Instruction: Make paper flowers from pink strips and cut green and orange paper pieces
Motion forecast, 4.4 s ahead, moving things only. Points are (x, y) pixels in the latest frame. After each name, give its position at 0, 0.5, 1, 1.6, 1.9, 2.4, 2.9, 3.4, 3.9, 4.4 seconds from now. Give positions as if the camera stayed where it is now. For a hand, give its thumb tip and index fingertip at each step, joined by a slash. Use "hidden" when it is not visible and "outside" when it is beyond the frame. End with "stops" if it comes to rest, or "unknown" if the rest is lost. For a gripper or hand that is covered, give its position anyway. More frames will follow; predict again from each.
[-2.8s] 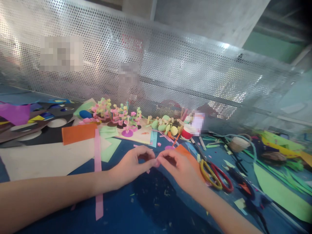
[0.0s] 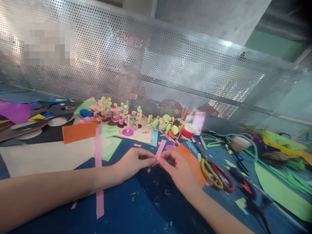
small folded pink paper strip: (159, 152) (156, 159) (155, 164) (153, 163) (156, 157) stops
left hand: (157, 160)/(158, 164) (156, 161)/(158, 164) (156, 158)/(157, 161) (155, 153)/(154, 161) (155, 155)/(156, 161) (156, 156)/(157, 162) (157, 158)/(159, 164) (157, 162)/(159, 164) stops
right hand: (160, 157)/(162, 160) (160, 160)/(158, 159) (160, 157)/(159, 159) (158, 164)/(154, 159) (158, 163)/(157, 163) (158, 160)/(160, 160) (158, 158)/(161, 159) (159, 158)/(158, 159) (159, 157)/(159, 160) (160, 161)/(158, 160)

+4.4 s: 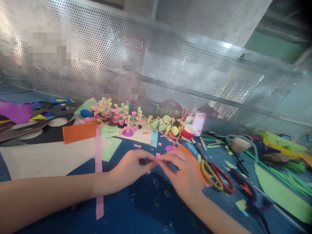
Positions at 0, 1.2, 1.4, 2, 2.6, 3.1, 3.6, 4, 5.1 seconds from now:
left hand: (156, 163)/(158, 165) (157, 157)/(157, 150) (157, 158)/(157, 152) (158, 160)/(158, 156) (158, 160)/(158, 157) stops

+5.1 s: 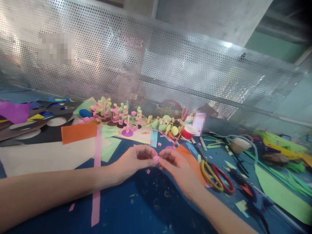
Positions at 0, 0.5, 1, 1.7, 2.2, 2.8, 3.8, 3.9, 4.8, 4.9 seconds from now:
small folded pink paper strip: (156, 159) (155, 160) (156, 156) (155, 157) (156, 159) (156, 163) (156, 166) (156, 168) (157, 159) (157, 159)
left hand: (159, 162)/(158, 159) (157, 161)/(156, 159) (156, 158)/(155, 156) (156, 157)/(156, 157) (157, 158)/(156, 160) (157, 161)/(156, 164) (158, 164)/(157, 166) (159, 166)/(158, 167) (158, 163)/(161, 160) (158, 163)/(161, 160)
right hand: (159, 158)/(159, 157) (158, 160)/(157, 161) (161, 160)/(158, 154) (161, 158)/(158, 159) (161, 161)/(159, 162) (161, 166)/(159, 167) (161, 169)/(160, 170) (161, 169)/(161, 172) (164, 162)/(161, 163) (164, 162)/(161, 163)

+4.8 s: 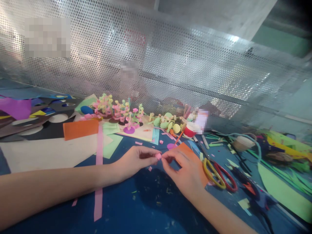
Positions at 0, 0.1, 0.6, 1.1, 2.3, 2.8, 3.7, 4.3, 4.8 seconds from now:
small folded pink paper strip: (159, 156) (159, 157) (161, 163) (160, 157) (158, 157) (161, 163) (157, 159) (159, 158) (160, 164)
left hand: (160, 160)/(163, 157) (160, 160)/(164, 157) (161, 167)/(167, 165) (161, 161)/(166, 158) (160, 161)/(161, 158) (161, 168)/(164, 164) (159, 161)/(158, 159) (159, 162)/(160, 159) (160, 167)/(163, 164)
right hand: (166, 159)/(163, 160) (166, 160)/(163, 160) (168, 165)/(165, 167) (166, 161)/(164, 162) (166, 161)/(163, 161) (166, 166)/(164, 167) (165, 160)/(164, 159) (165, 162)/(162, 161) (166, 166)/(164, 168)

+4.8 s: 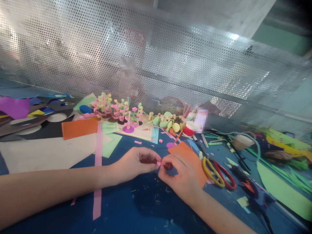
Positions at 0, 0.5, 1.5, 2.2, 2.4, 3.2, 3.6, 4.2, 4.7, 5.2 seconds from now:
small folded pink paper strip: (159, 163) (159, 158) (159, 156) (160, 161) (160, 158) (158, 158) (156, 155) (158, 160) (147, 143) (144, 144)
long pink paper strip: (98, 164) (98, 164) (98, 164) (98, 164) (98, 164) (98, 164) (98, 164) (98, 164) (98, 164) (93, 176)
left hand: (160, 166)/(162, 163) (159, 162)/(159, 157) (159, 158)/(162, 155) (160, 163)/(164, 160) (159, 159)/(161, 156) (160, 163)/(161, 159) (158, 160)/(156, 151) (160, 165)/(160, 162) (146, 144)/(148, 145) (88, 176)/(102, 175)
right hand: (166, 165)/(163, 167) (166, 162)/(163, 163) (165, 158)/(163, 158) (164, 164)/(163, 165) (164, 161)/(163, 162) (163, 164)/(162, 165) (163, 158)/(161, 157) (163, 165)/(161, 165) (164, 158)/(162, 159) (166, 153)/(162, 149)

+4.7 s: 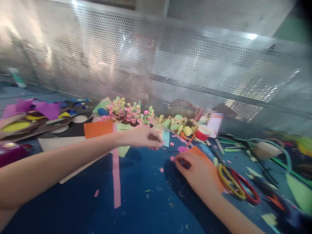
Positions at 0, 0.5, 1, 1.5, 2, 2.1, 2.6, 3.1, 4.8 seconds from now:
long pink paper strip: (116, 167) (115, 172) (105, 163) (130, 161) (177, 155) (179, 162) (220, 188) (245, 201) (222, 208)
purple paper disc: (183, 150) (183, 150) (183, 150) (183, 150) (183, 150) (183, 150) (183, 150) (179, 151) (160, 165)
small orange paper stem: hidden hidden hidden hidden hidden hidden hidden (191, 135) (168, 150)
left hand: (160, 145)/(162, 147) (109, 172)/(120, 172) (112, 170)/(126, 168) (124, 157)/(130, 162) (201, 143)/(193, 142) (205, 143)/(196, 144) (197, 140)/(194, 137) (193, 141)/(191, 142) (168, 155)/(167, 156)
right hand: (177, 161)/(175, 162) (179, 157)/(175, 152) (177, 164)/(174, 163) (201, 171)/(191, 165) (198, 140)/(190, 140) (202, 138)/(196, 139) (216, 144)/(211, 149) (212, 148)/(206, 152) (270, 190)/(290, 207)

